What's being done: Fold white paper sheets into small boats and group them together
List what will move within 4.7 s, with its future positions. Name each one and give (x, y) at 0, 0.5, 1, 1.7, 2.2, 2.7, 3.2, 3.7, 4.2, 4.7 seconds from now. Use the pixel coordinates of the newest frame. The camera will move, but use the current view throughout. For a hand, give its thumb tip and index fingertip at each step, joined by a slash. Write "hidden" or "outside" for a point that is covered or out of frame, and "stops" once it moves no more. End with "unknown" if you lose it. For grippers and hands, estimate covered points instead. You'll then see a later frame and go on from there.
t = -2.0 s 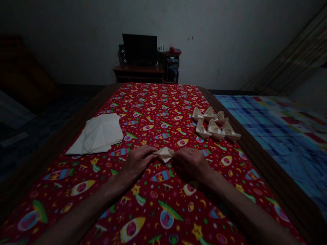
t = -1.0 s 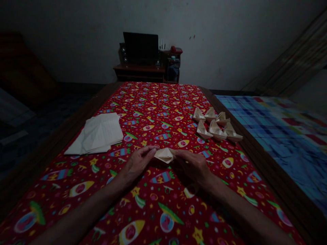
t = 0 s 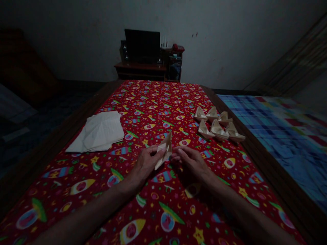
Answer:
folded paper boat: (165, 151) (168, 153) (169, 159) (170, 161) (169, 166) (172, 160) (172, 153) (173, 154) (174, 152) (206, 126)
left hand: (167, 150)/(169, 156) (170, 157)/(172, 149) (169, 158)/(172, 149) (171, 158)/(172, 157) (168, 167)/(176, 166) (171, 154)/(175, 160) (170, 154)/(172, 159) (168, 153)/(167, 168) (166, 152)/(172, 154) (162, 152)/(167, 147)
right hand: (177, 150)/(173, 149) (173, 154)/(170, 155) (174, 153)/(170, 161) (178, 160)/(181, 168) (178, 162)/(180, 169) (178, 157)/(178, 158) (180, 160)/(174, 156) (179, 162)/(175, 168) (179, 152)/(177, 157) (208, 124)/(211, 132)

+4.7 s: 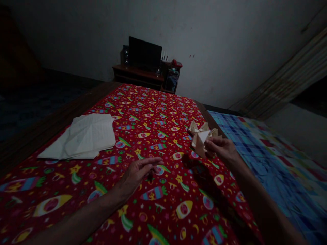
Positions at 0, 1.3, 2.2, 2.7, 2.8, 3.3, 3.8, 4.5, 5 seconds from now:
white paper sheet: (91, 135) (91, 135) (91, 135) (94, 128) (94, 129) (96, 129) (94, 129) stops
left hand: (156, 165)/(161, 160) (158, 167)/(162, 163) (156, 168)/(163, 165) (111, 151)/(114, 139) (104, 151)/(106, 140) (106, 145)/(104, 143) (110, 146)/(109, 140) (111, 143)/(110, 139) (115, 142)/(113, 137)
right hand: (203, 140)/(204, 148) (198, 138)/(201, 144) (203, 135)/(203, 145) (154, 187)/(158, 191) stops

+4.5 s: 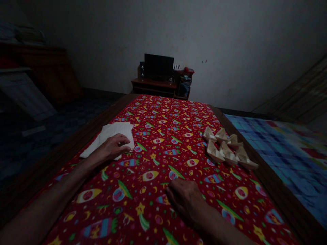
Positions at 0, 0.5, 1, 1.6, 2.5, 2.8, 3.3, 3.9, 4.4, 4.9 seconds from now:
white paper sheet: (118, 135) (117, 135) (117, 135) (118, 135) (126, 140) (126, 140) (125, 141) (126, 139) (163, 163) (172, 177)
left hand: (131, 148)/(130, 144) (134, 146)/(132, 142) (133, 145)/(131, 143) (131, 145)/(130, 144) (140, 153)/(136, 153) (135, 157)/(134, 154) (140, 157)/(139, 157) (137, 148)/(137, 147) (170, 189)/(174, 181) (157, 196)/(172, 181)
right hand: (169, 191)/(172, 197) (169, 190)/(172, 197) (169, 191)/(172, 196) (169, 191)/(172, 196) (169, 191)/(172, 196) (169, 191)/(172, 196) (169, 192)/(172, 196) (170, 190)/(170, 188) (182, 181)/(174, 178) (195, 199)/(187, 195)

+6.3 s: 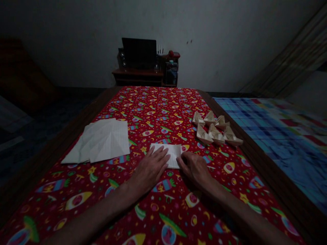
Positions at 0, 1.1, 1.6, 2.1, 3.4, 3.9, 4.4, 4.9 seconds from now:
left hand: (164, 165)/(170, 156) (171, 176)/(178, 162) (170, 172)/(175, 159) (156, 155)/(160, 143) (153, 156)/(152, 144) (157, 172)/(163, 149) (152, 163)/(160, 158) (157, 169)/(160, 171)
right hand: (180, 158)/(183, 163) (180, 157)/(183, 163) (181, 157)/(180, 152) (170, 189)/(168, 166) (166, 171)/(161, 163) (167, 166)/(162, 164) (171, 163)/(167, 161) (181, 168)/(176, 170)

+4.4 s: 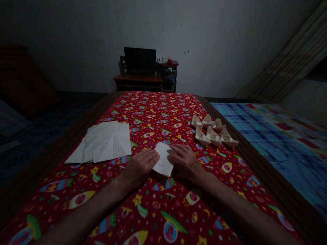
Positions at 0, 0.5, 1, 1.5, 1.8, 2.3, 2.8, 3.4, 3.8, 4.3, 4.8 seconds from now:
white paper sheet: (164, 159) (167, 160) (165, 158) (165, 158) (165, 158) (165, 157) (166, 158) (166, 158) (166, 158) (167, 151) (170, 150)
left hand: (154, 163)/(161, 158) (159, 169)/(161, 171) (157, 161)/(153, 167) (167, 171)/(172, 161) (167, 174)/(173, 161) (167, 174)/(172, 164) (156, 177)/(164, 166) (160, 163)/(162, 153) (161, 166)/(164, 146) (161, 155)/(165, 139) (161, 163)/(163, 163)
right hand: (172, 163)/(168, 161) (181, 168)/(176, 170) (176, 156)/(179, 162) (176, 155)/(180, 162) (176, 155)/(179, 160) (175, 161)/(172, 156) (179, 182)/(174, 164) (175, 160)/(178, 157) (176, 162)/(176, 156) (179, 154)/(179, 156) (173, 164)/(174, 167)

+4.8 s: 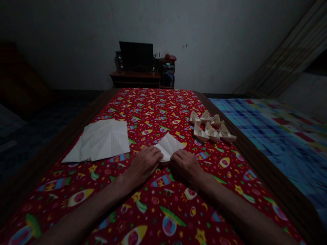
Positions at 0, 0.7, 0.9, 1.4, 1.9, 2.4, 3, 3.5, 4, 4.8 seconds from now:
left hand: (160, 160)/(162, 160) (160, 154)/(156, 158) (160, 155)/(156, 158) (160, 154)/(156, 157) (160, 153)/(156, 156) (160, 159)/(167, 154) (156, 165)/(167, 156) (143, 169)/(156, 158) (165, 172)/(171, 160) (159, 168)/(168, 159)
right hand: (171, 161)/(172, 163) (172, 157)/(174, 161) (172, 157)/(174, 160) (179, 149)/(177, 152) (169, 164)/(167, 160) (169, 164)/(167, 159) (171, 163)/(169, 161) (172, 163)/(173, 164) (177, 155)/(175, 151) (181, 145)/(182, 139)

